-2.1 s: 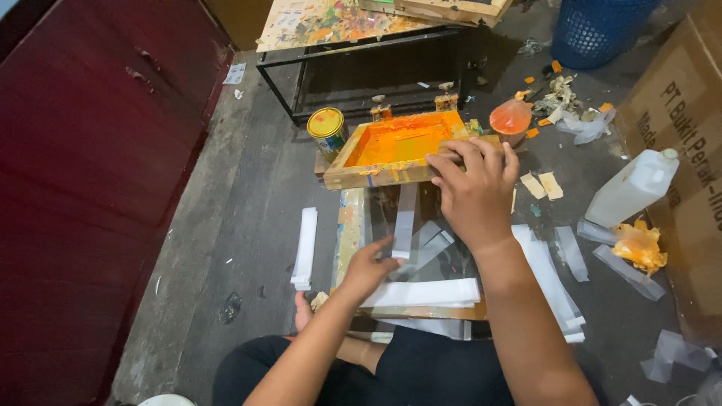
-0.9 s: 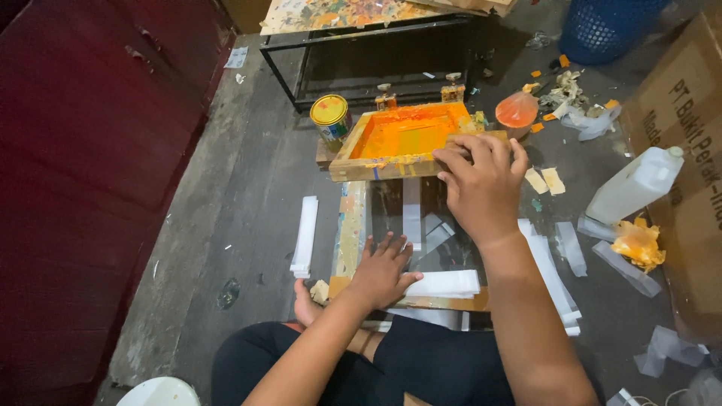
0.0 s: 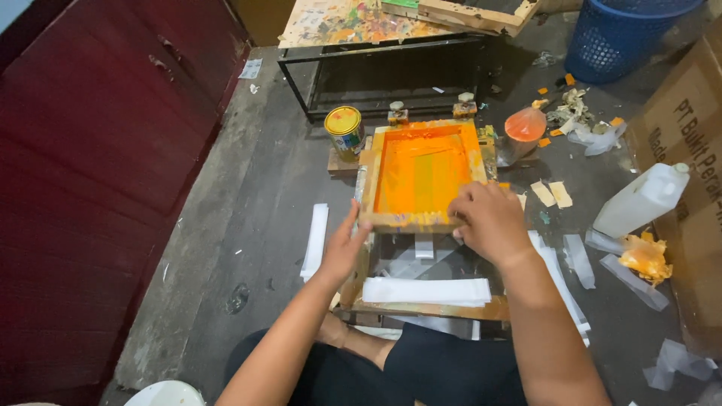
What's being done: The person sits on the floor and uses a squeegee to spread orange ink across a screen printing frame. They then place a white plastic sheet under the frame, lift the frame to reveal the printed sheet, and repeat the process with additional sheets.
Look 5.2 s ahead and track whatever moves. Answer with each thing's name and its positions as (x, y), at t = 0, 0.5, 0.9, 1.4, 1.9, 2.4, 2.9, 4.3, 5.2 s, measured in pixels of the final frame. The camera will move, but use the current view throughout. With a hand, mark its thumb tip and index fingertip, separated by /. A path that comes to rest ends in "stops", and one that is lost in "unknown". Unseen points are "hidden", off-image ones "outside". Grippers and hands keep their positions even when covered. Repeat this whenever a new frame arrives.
wooden screen printing frame with orange ink: (424, 175) (425, 190) stops
small wooden squeegee: (485, 194) (479, 223) (477, 223) (478, 226) (476, 228) (478, 228) (476, 228) (434, 184) (435, 238)
left hand: (370, 225)/(356, 204) (364, 251)/(368, 229) (370, 248)/(371, 228) (384, 252)/(366, 229) (379, 244)/(367, 227) stops
right hand: (458, 230)/(452, 212) (458, 257)/(445, 235) (459, 255)/(449, 217) (467, 256)/(459, 211) (468, 257)/(459, 215) (470, 251)/(460, 216) (467, 253)/(459, 216) (430, 184)/(415, 171) (433, 247)/(423, 241)

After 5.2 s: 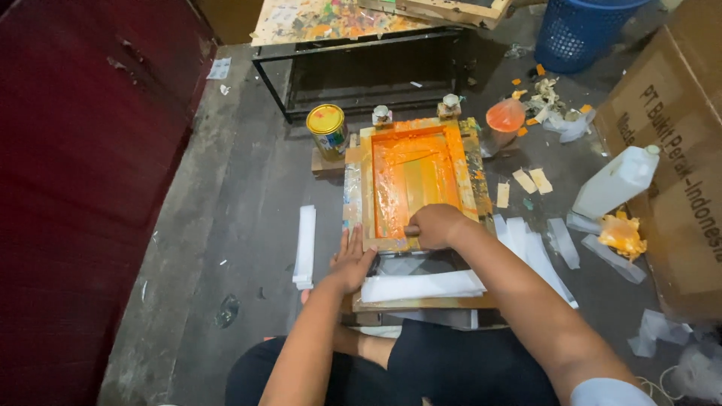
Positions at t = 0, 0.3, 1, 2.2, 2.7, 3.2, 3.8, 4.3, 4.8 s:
small wooden squeegee: (429, 231) (425, 187) (421, 191) (419, 172) (422, 220) (419, 181) (419, 194) (420, 226) (414, 169)
right hand: (428, 240)/(416, 235) (418, 195)/(408, 189) (423, 203)/(404, 185) (415, 183)/(397, 167) (424, 230)/(403, 217) (411, 194)/(403, 184) (413, 210)/(400, 191) (412, 238)/(413, 235) (402, 175)/(398, 169)

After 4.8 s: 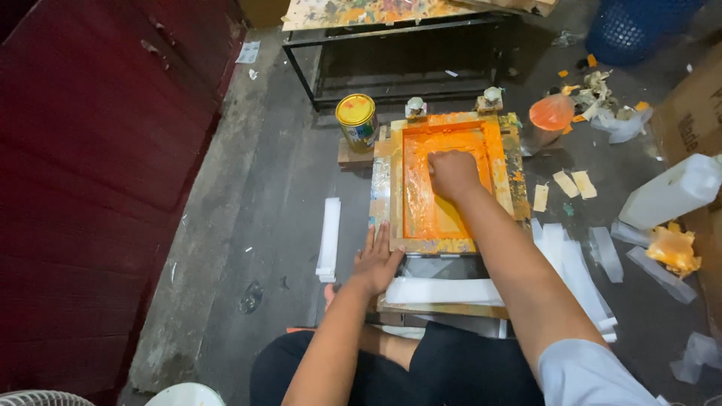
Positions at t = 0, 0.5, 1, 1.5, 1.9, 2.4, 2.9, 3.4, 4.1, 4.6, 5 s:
small wooden squeegee: (449, 167) (450, 229) (447, 224) (446, 168) (451, 226) (456, 171) (447, 181) (452, 200) (452, 200) (449, 229) (450, 229)
right hand: (435, 172)/(432, 166) (443, 241)/(441, 238) (437, 241)/(439, 237) (430, 176)/(431, 168) (446, 241)/(443, 239) (449, 180)/(440, 166) (443, 193)/(430, 178) (444, 207)/(437, 202) (443, 213)/(434, 201) (438, 243)/(428, 229) (436, 243)/(427, 228)

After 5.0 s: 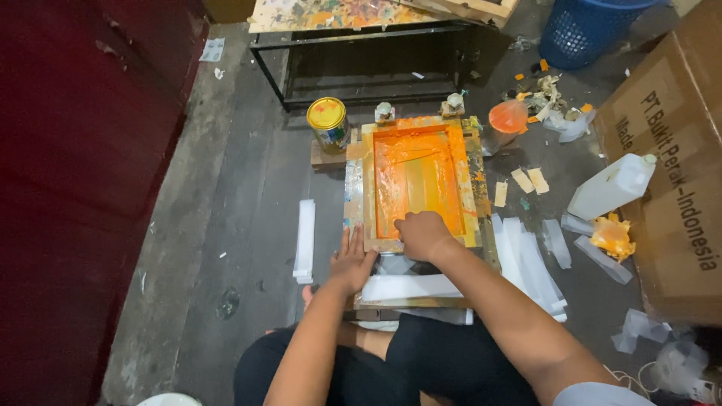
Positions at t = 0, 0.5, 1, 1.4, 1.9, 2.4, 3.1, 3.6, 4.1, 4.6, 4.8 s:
small wooden squeegee: (420, 229) (416, 168) (419, 219) (417, 212) (416, 190) (418, 226) (419, 196) (440, 225) (476, 211) (469, 217) (469, 217)
right hand: (407, 243)/(399, 229) (402, 180)/(398, 170) (403, 232)/(403, 225) (402, 221)/(402, 219) (401, 202)/(400, 192) (403, 238)/(404, 233) (404, 205)/(400, 194) (442, 242)/(407, 210) (475, 226)/(452, 211) (457, 240)/(443, 221) (460, 238)/(443, 222)

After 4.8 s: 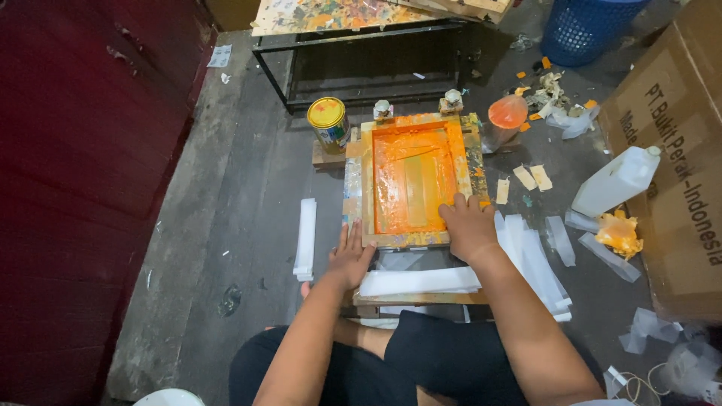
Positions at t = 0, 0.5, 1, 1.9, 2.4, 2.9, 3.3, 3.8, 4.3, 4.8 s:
wooden screen printing frame with orange ink: (415, 182) (415, 182) (413, 163) (412, 146) (415, 150) (414, 161) (418, 171) (418, 180) (424, 183) (424, 183)
small wooden squeegee: (468, 213) (468, 212) (476, 185) (481, 153) (483, 159) (484, 179) (480, 197) (470, 212) (486, 224) (486, 224)
translucent white plastic strip: hidden hidden (418, 232) (417, 211) (417, 217) (421, 239) (414, 263) (402, 260) (411, 219) (413, 221)
left hand: (374, 241)/(359, 224) (388, 255)/(358, 222) (388, 258)/(363, 225) (416, 256)/(419, 241) (406, 261)/(414, 241) (396, 271)/(407, 255) (375, 279)/(384, 267) (369, 281)/(373, 263) (376, 250)/(368, 243) (393, 259)/(379, 252)
right hand: (459, 234)/(442, 219) (458, 242)/(440, 211) (457, 222)/(454, 193) (456, 183)/(459, 156) (454, 188)/(458, 164) (455, 210)/(455, 183) (455, 226)/(448, 197) (452, 242)/(434, 210) (399, 254)/(395, 238) (404, 236)/(403, 240)

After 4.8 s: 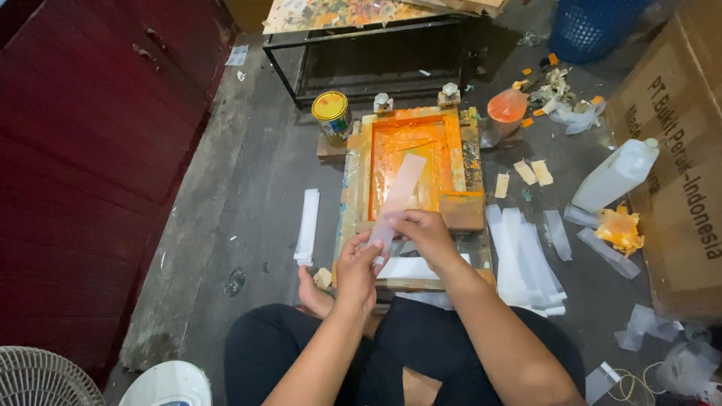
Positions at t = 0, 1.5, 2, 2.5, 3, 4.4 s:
translucent white plastic strip: (396, 203) (431, 238) (426, 239) (420, 226) (411, 214) (378, 248)
left hand: (381, 242)/(369, 236) (401, 277)/(390, 273) (397, 273)/(392, 266) (394, 266)/(389, 259) (393, 257)/(385, 250) (365, 287)/(352, 285)
right hand: (391, 220)/(390, 224) (464, 177)/(434, 180) (450, 184)/(424, 185) (423, 207)/(407, 199) (398, 253)/(388, 245) (401, 203)/(402, 202)

